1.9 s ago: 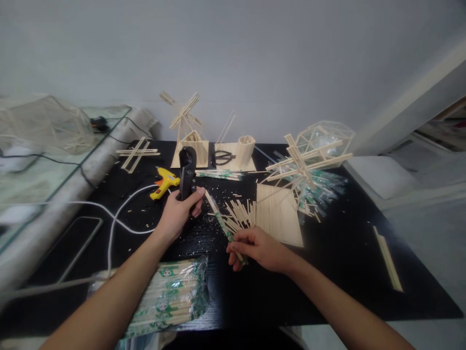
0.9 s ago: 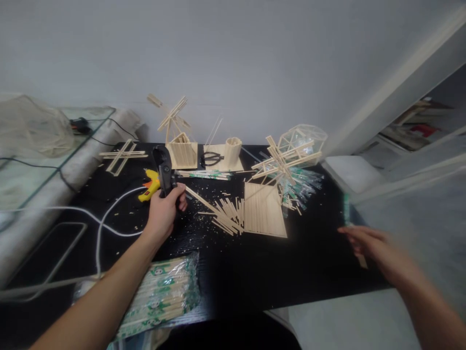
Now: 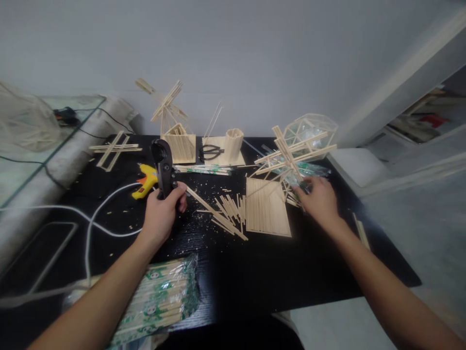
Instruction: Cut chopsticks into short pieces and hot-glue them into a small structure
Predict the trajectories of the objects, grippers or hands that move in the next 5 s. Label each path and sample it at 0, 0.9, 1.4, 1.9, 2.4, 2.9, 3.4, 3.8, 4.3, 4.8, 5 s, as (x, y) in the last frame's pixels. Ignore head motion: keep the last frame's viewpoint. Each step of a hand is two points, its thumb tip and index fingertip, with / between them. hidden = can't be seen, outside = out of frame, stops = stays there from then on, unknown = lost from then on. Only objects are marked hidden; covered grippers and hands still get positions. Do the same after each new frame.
black hand cutter: (163, 167) (184, 176) (189, 178) (193, 182) (197, 187) (201, 189) (209, 192) stops
wooden chopstick: (211, 209) (240, 227) (274, 221) (300, 220) (258, 193) (230, 182) hidden hidden hidden hidden hidden
wooden chopstick: (213, 209) (241, 230) (273, 225) (271, 219) stops
left hand: (187, 186)/(184, 191) (199, 191)/(195, 201) (200, 196)/(197, 201) (200, 197)/(199, 201) (202, 198)/(201, 201) (201, 198)/(201, 189) (206, 203)/(202, 203) (207, 204)/(198, 210) (207, 204)/(199, 209) (200, 209)/(196, 210) (203, 206)/(197, 210)
right hand: (297, 185)/(303, 182) (241, 234)/(243, 238) (275, 227)/(278, 230) (306, 229)/(302, 227) (253, 189)/(250, 199) (226, 183)/(220, 184) (225, 184)/(227, 198) stops

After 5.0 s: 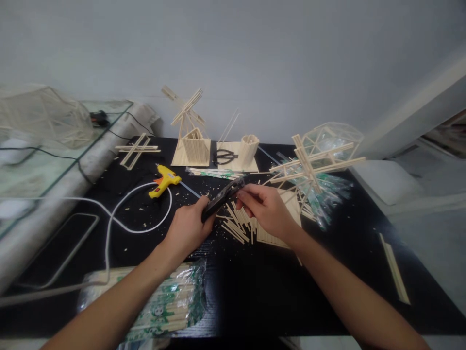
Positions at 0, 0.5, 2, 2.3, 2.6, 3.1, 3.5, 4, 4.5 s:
black hand cutter: (222, 197) (222, 193) (226, 203) (224, 201) (217, 190) (178, 177) (167, 173) (174, 173) (189, 177)
wooden chopstick: hidden (248, 204) (266, 241) (269, 238) (259, 230) (203, 197) (201, 191) (205, 203) (212, 211)
left hand: (214, 210)/(208, 214) (215, 204)/(207, 212) (222, 209)/(208, 227) (221, 206)/(208, 226) (214, 197)/(204, 218) (197, 190)/(201, 189) (194, 183)/(196, 183) (203, 188)/(199, 194) (212, 194)/(205, 203)
right hand: (237, 192)/(238, 206) (238, 192)/(237, 202) (239, 206)/(238, 194) (238, 205)/(235, 188) (240, 199)/(234, 189) (240, 185)/(244, 190) (229, 217)/(235, 213) (234, 222)/(230, 219) (215, 235)/(218, 231)

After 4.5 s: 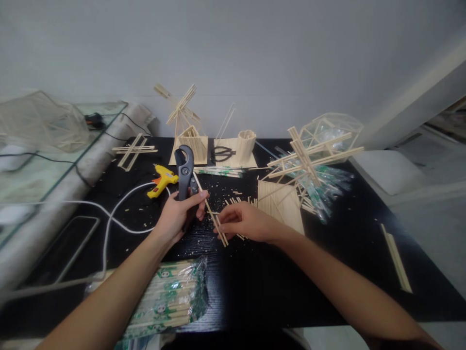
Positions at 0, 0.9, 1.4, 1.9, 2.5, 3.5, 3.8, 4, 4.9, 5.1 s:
black hand cutter: (185, 175) (212, 202) (216, 207) (216, 208) (208, 188) (217, 196) stops
wooden chopstick: (210, 208) (231, 179) (229, 180) (228, 180) (235, 162) (220, 173) (221, 175) (221, 176) (222, 179) (220, 173)
short chopstick piece: (221, 232) (227, 210) (229, 212) (228, 211) (239, 189) hidden hidden hidden hidden hidden
left hand: (209, 192)/(202, 200) (228, 223)/(223, 201) (227, 225)/(225, 197) (226, 223)/(225, 197) (209, 198)/(204, 191) (207, 208)/(203, 207) (206, 210)/(201, 209) (206, 209)/(201, 208) (215, 201)/(200, 216) (216, 201)/(200, 217)
right hand: (214, 232)/(217, 228) (225, 200)/(223, 200) (225, 205)/(222, 204) (224, 204)/(221, 204) (237, 189)/(236, 193) (235, 193)/(235, 202) (235, 195)/(235, 204) (235, 195)/(235, 204) (246, 208)/(236, 206) (235, 206)/(233, 204)

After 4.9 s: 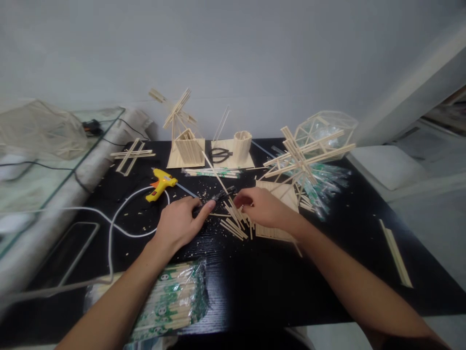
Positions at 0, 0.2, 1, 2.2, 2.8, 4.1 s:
wooden chopstick: (219, 180) (216, 175) (241, 198) (200, 222) hidden hidden
left hand: (213, 203)/(198, 217) (213, 203)/(199, 219) (220, 210)/(201, 223) (206, 203)/(201, 210) (202, 209)/(203, 204) (202, 210)/(203, 208)
right hand: (244, 209)/(233, 206) (233, 207)/(231, 205) (231, 197)/(235, 202) (228, 201)/(225, 195) (227, 199)/(228, 199) (226, 199)/(230, 201)

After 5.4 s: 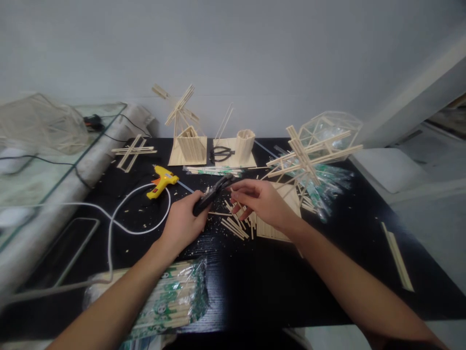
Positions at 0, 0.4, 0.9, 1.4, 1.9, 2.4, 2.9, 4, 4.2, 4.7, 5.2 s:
black hand cutter: (212, 194) (197, 179) (204, 184) (206, 187) (215, 204) (215, 208) (204, 196) (216, 197) (215, 197) (215, 199) (209, 198)
wooden chopstick: hidden (215, 216) (217, 215) (219, 212) (225, 199) (224, 199) (233, 189) (230, 186) stops
short chopstick piece: (239, 211) (228, 215) (221, 226) (223, 224) (227, 215) (226, 214) (235, 200) hidden hidden hidden hidden
left hand: (209, 204)/(207, 208) (211, 195)/(206, 208) (216, 201)/(212, 208) (217, 202)/(212, 207) (229, 228)/(226, 202) (228, 227)/(227, 205) (214, 203)/(210, 197) (208, 207)/(202, 208) (205, 209)/(200, 209) (206, 209)/(200, 210) (213, 201)/(200, 203)
right hand: (230, 195)/(229, 192) (218, 211)/(222, 210) (214, 218)/(217, 218) (215, 217)/(220, 209) (221, 205)/(224, 203) (222, 207)/(221, 204) (228, 196)/(230, 197) (237, 193)/(232, 198) (235, 194)/(232, 200) (235, 196)/(233, 203) (243, 205)/(239, 206)

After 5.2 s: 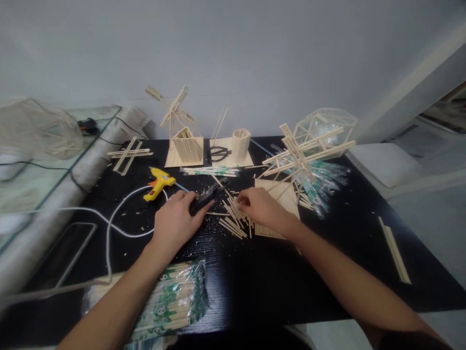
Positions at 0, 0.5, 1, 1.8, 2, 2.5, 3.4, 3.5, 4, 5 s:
black hand cutter: (206, 198) (211, 198) (213, 196) (211, 198) (212, 198) (213, 203) (209, 197) (210, 197) (207, 191) (214, 192)
wooden chopstick: (224, 189) (227, 192) (228, 190) (225, 190) (225, 190) (231, 195) (236, 195) (236, 196) hidden hidden
left hand: (210, 202)/(197, 204) (210, 202)/(196, 217) (212, 202)/(198, 213) (210, 202)/(199, 212) (211, 203)/(200, 214) (218, 209)/(202, 222) (211, 199)/(195, 216) (212, 199)/(196, 216) (207, 194)/(198, 215) (211, 199)/(209, 215)
right hand: (240, 205)/(237, 205) (237, 197)/(232, 201) (229, 200)/(232, 202) (229, 202)/(232, 204) (230, 204)/(232, 205) (233, 208)/(231, 204) (230, 198)/(236, 203) (229, 198)/(235, 203) (235, 215)/(238, 220) (297, 241)/(301, 242)

